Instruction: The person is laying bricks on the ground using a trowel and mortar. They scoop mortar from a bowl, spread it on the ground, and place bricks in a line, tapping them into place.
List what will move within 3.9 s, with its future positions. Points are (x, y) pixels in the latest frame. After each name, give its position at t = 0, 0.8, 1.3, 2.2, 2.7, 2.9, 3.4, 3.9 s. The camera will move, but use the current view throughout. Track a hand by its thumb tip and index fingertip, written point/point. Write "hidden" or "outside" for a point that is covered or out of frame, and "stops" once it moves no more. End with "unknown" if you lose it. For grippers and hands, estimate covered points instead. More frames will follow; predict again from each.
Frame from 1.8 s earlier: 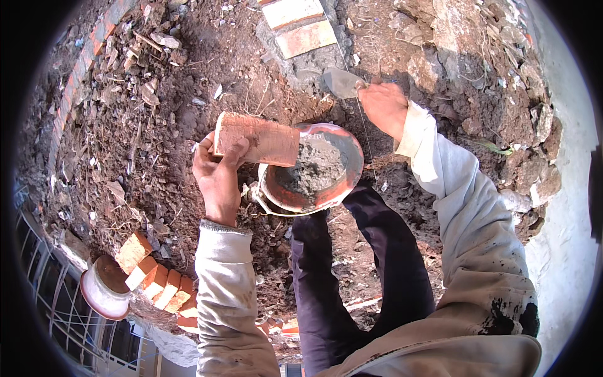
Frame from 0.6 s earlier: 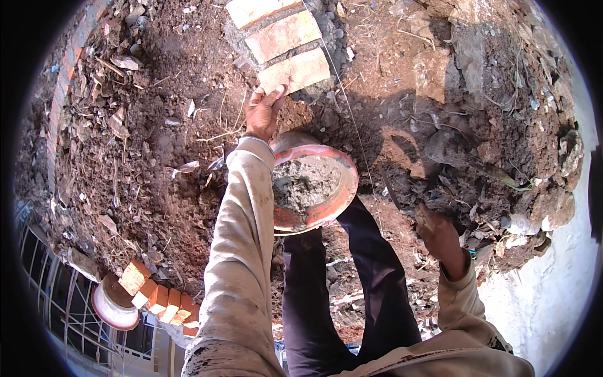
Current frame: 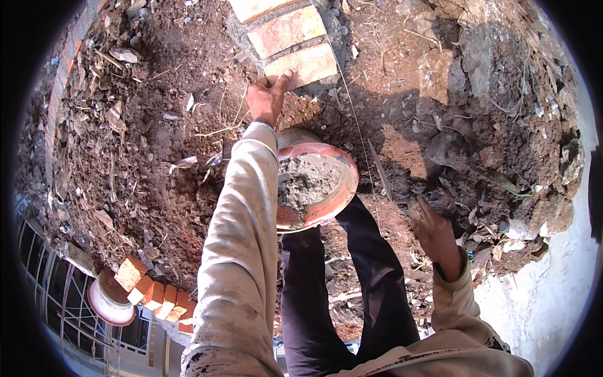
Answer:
steel trowel with wooden handle: (384, 184) (324, 76) (321, 77) (314, 75) (316, 72) (317, 71) (348, 207) (309, 159)
orange mortar bucket: (312, 183) (312, 183) (312, 183) (312, 183) (312, 183) (312, 183) (302, 181) (305, 169)
left hand: (289, 76)/(279, 84) (288, 74)/(280, 79) (286, 74)/(275, 86) (290, 73)/(276, 80) (293, 73)/(275, 81) (292, 73)/(275, 81) (252, 178)/(228, 172) (265, 202)/(258, 198)
right hand: (415, 222)/(421, 198) (350, 112)/(361, 97) (350, 113)/(361, 100) (344, 113)/(356, 97) (345, 112)/(358, 98) (346, 111)/(358, 97) (385, 242)/(392, 221) (337, 203)/(334, 183)

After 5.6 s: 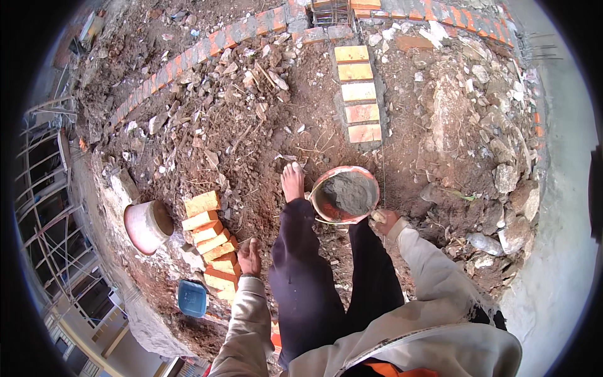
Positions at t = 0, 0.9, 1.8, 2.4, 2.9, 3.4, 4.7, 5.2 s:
steel trowel with wooden handle: (356, 203) (352, 72) (357, 55) (357, 54) (358, 46) (356, 49) (367, 43) (368, 175)
left hand: (251, 240)/(257, 239) (350, 164)/(347, 162) (352, 163)/(350, 161) (352, 164)/(351, 162) (350, 161)/(351, 158) (351, 158)/(350, 158) (350, 154)/(350, 154) (340, 147)/(341, 148)
right hand: (377, 223)/(374, 214) (363, 93)/(367, 80) (361, 74)/(368, 69) (360, 68)/(366, 72) (361, 68)/(369, 63) (359, 73)/(367, 63) (369, 66)/(376, 57) (376, 202)/(381, 194)

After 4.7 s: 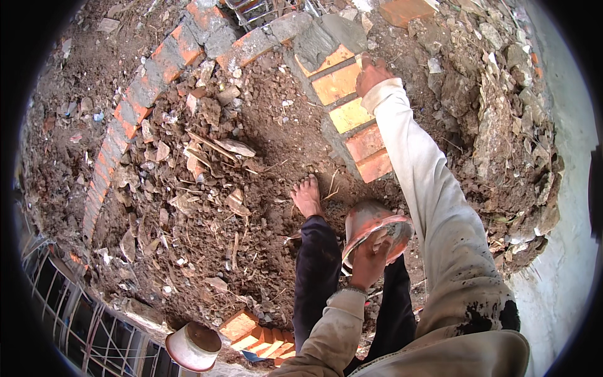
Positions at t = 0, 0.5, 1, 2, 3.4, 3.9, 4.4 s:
steel trowel with wooden handle: (347, 36) (406, 233) (373, 238) (414, 214) (328, 8) (337, 6) (356, 24)
left hand: (389, 240)/(384, 229) (372, 234)/(372, 228) (360, 237)/(361, 232) (344, 226)/(343, 219) (392, 199)/(390, 194) stops
right hand: (363, 75)/(368, 54) (424, 267)/(427, 254) (376, 261)/(378, 250) (432, 246)/(430, 239) (338, 37)/(345, 31) (351, 31)/(356, 28) (381, 44)/(381, 37)

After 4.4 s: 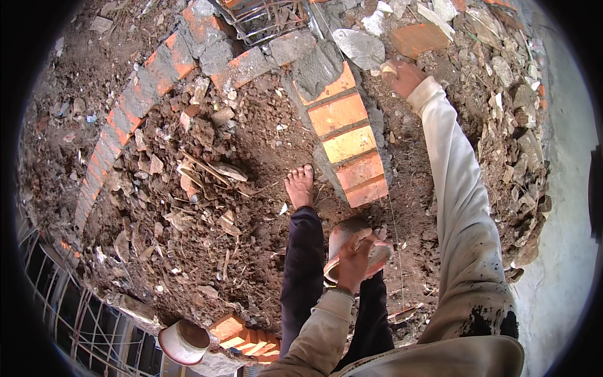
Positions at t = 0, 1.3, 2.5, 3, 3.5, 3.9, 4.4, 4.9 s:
steel trowel with wooden handle: (362, 49) (338, 257) (360, 31) (367, 11) (359, 11) (352, 26) (354, 32) (353, 40)
left hand: (373, 238)/(372, 232) (354, 245)/(355, 239) (313, 220)/(324, 213) (312, 214)/(324, 208) (317, 216)/(328, 210) (319, 218)/(330, 212) stops
right hand: (386, 74)/(386, 65) (342, 270)/(339, 269) (365, 69)/(373, 59) (376, 39)/(384, 38) (384, 48)/(386, 31) (372, 47)/(376, 43) (375, 51)/(377, 51) (377, 58)/(379, 55)

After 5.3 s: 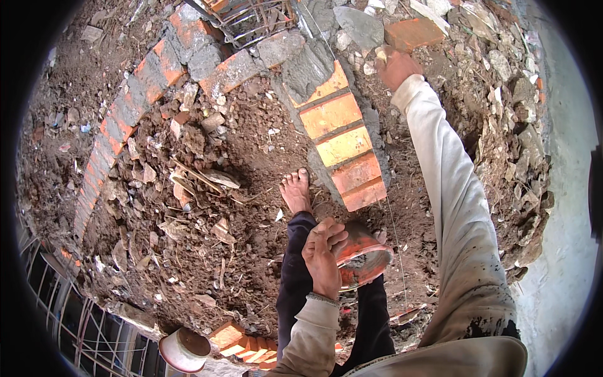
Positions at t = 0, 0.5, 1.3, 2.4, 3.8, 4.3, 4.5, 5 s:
steel trowel with wooden handle: (363, 30) (357, 36) (283, 91) (371, 254) (380, 66) (345, 61) (377, 76) (366, 87)
right hand: (381, 62)/(385, 53) (379, 76)/(383, 59) (320, 111)/(313, 116) (392, 282)/(393, 270) (382, 111)/(383, 100) (350, 106)/(358, 87) (380, 113)/(387, 101) (380, 119)/(378, 112)

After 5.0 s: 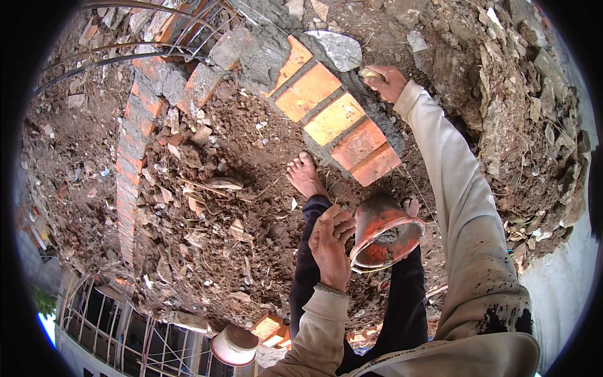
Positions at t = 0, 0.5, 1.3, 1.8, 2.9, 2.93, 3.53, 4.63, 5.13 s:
steel trowel with wooden handle: (339, 51) (305, 20) (318, 32) (365, 82) (384, 112) (385, 113) (391, 84) (279, 8) outside
left hand: (323, 216)/(337, 209) (322, 214)/(335, 206) (326, 214)/(338, 208) (329, 216)/(342, 210) (343, 225)/(351, 219) (343, 226)/(351, 219) (341, 219)/(350, 214) (314, 210)/(329, 203) (310, 206)/(326, 199)
right hand: (365, 80)/(363, 73) (318, 61)/(324, 40) (341, 68)/(339, 42) (400, 130)/(393, 104) (407, 150)/(404, 136) (408, 151)/(405, 137) (410, 138)/(405, 121) (306, 46)/(311, 23) (321, 13)/(331, 2)

